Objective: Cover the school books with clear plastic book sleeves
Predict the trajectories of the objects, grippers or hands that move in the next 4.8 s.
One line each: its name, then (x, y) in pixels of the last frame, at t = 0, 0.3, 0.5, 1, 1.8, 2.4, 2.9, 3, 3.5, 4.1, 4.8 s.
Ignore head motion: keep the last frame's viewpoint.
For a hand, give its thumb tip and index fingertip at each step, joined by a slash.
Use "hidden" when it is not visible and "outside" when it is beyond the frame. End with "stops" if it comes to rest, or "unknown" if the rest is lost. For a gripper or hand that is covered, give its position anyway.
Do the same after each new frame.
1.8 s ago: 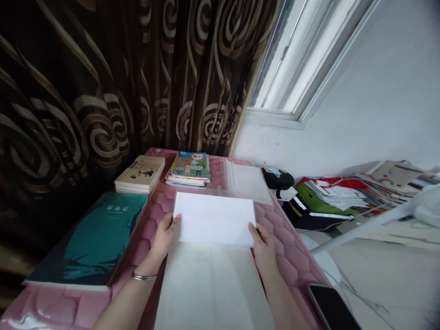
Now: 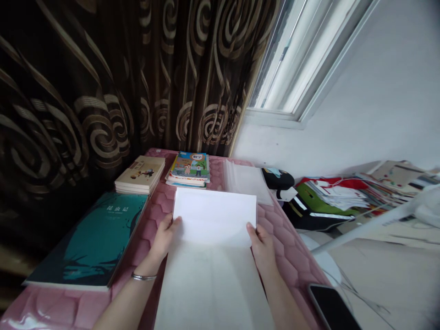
left hand: (182, 218)/(182, 218) (182, 217)/(182, 218) (183, 217)/(182, 216) (183, 217)/(180, 220) (179, 217)/(178, 219) (175, 220)/(181, 211) (209, 215)/(207, 204) (204, 213)/(201, 201) (196, 215)/(196, 202) (190, 210)/(188, 200) (213, 216)/(208, 203)

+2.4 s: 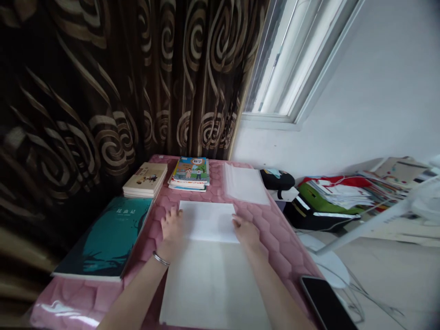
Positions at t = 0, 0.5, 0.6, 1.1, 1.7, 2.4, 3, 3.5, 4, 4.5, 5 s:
left hand: (178, 220)/(183, 212) (209, 215)/(208, 205) (205, 214)/(202, 203) (197, 216)/(197, 203) (191, 211)/(189, 201) (213, 216)/(208, 205) (196, 215)/(198, 203) (193, 216)/(193, 206) (183, 230)/(183, 220) stops
right hand: (235, 220)/(233, 215) (235, 220)/(231, 217) (235, 220)/(231, 217) (199, 213)/(200, 206) (221, 212)/(227, 205) (220, 213)/(227, 205) (194, 213)/(197, 205) (220, 212)/(227, 205) (207, 212)/(212, 208) (178, 202)/(188, 200) (179, 215)/(185, 206)

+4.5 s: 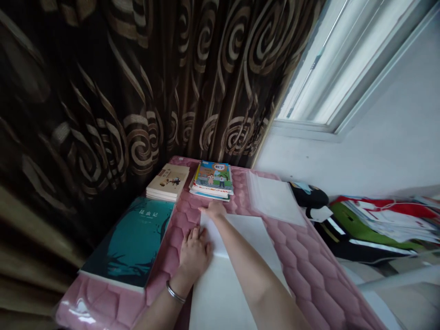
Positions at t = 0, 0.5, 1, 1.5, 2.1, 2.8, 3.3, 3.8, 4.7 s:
left hand: (206, 242)/(205, 230) (206, 241)/(205, 229) (207, 242)/(206, 231) (207, 242)/(205, 231) (206, 242)/(205, 233) (206, 240)/(208, 231) (268, 259)/(263, 243) stops
right hand: (199, 208)/(210, 207) (201, 222)/(207, 214) (200, 208)/(207, 210) (201, 226)/(206, 216) (202, 214)/(204, 209) (252, 246)/(253, 234) (263, 240)/(259, 235) (258, 217)/(265, 220) (258, 220)/(265, 225)

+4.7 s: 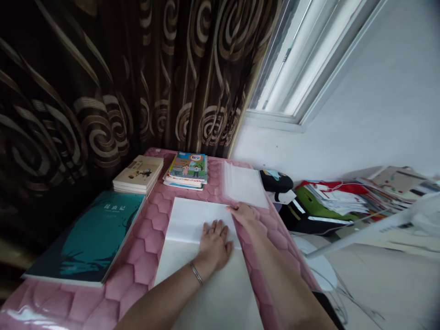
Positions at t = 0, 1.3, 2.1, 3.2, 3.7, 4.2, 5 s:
green and cream school book in a clear sleeve: (203, 247) (203, 247) (203, 247) (202, 246) (206, 248) (212, 250) (212, 251)
left hand: (232, 242)/(228, 227) (232, 242)/(227, 226) outside/(225, 313) unknown
right hand: (227, 207)/(234, 211) (229, 223)/(226, 215) (203, 213)/(199, 212) (199, 214)/(202, 205) (210, 211)/(212, 208) (253, 237)/(254, 238) (256, 241)/(255, 251)

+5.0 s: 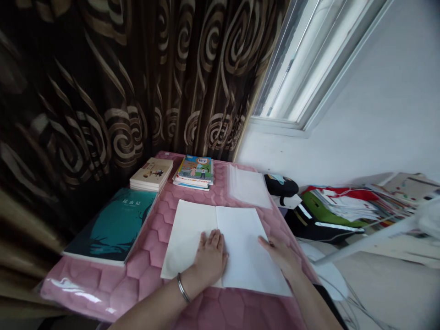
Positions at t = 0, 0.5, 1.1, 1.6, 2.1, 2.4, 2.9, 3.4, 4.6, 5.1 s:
green and cream school book in a clear sleeve: (219, 243) (219, 242) (195, 239) (193, 242) stops
left hand: (228, 254)/(224, 235) (230, 256)/(224, 236) (222, 305)/(220, 286) (210, 305)/(210, 307) (176, 273)/(179, 248) (157, 269)/(169, 260) (161, 268)/(162, 266) (161, 270)/(160, 267) unknown

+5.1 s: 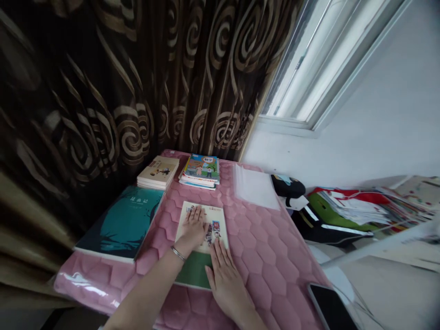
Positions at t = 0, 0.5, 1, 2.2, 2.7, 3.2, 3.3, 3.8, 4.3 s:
green and cream school book in a clear sleeve: (202, 240) (202, 240) (202, 240) (202, 240) (203, 241) (203, 202) (195, 219) (204, 233) (206, 228)
left hand: (207, 222)/(203, 209) (197, 215)/(195, 202) (190, 257)/(192, 235) (179, 255)/(172, 248) unknown
right hand: (206, 266)/(209, 244) (206, 267)/(209, 243) (206, 267)/(209, 244) (195, 257)/(198, 237) (198, 256)/(199, 239) (215, 200)/(190, 205) (215, 201)/(192, 213) (219, 225)/(213, 225) (225, 224)/(221, 220)

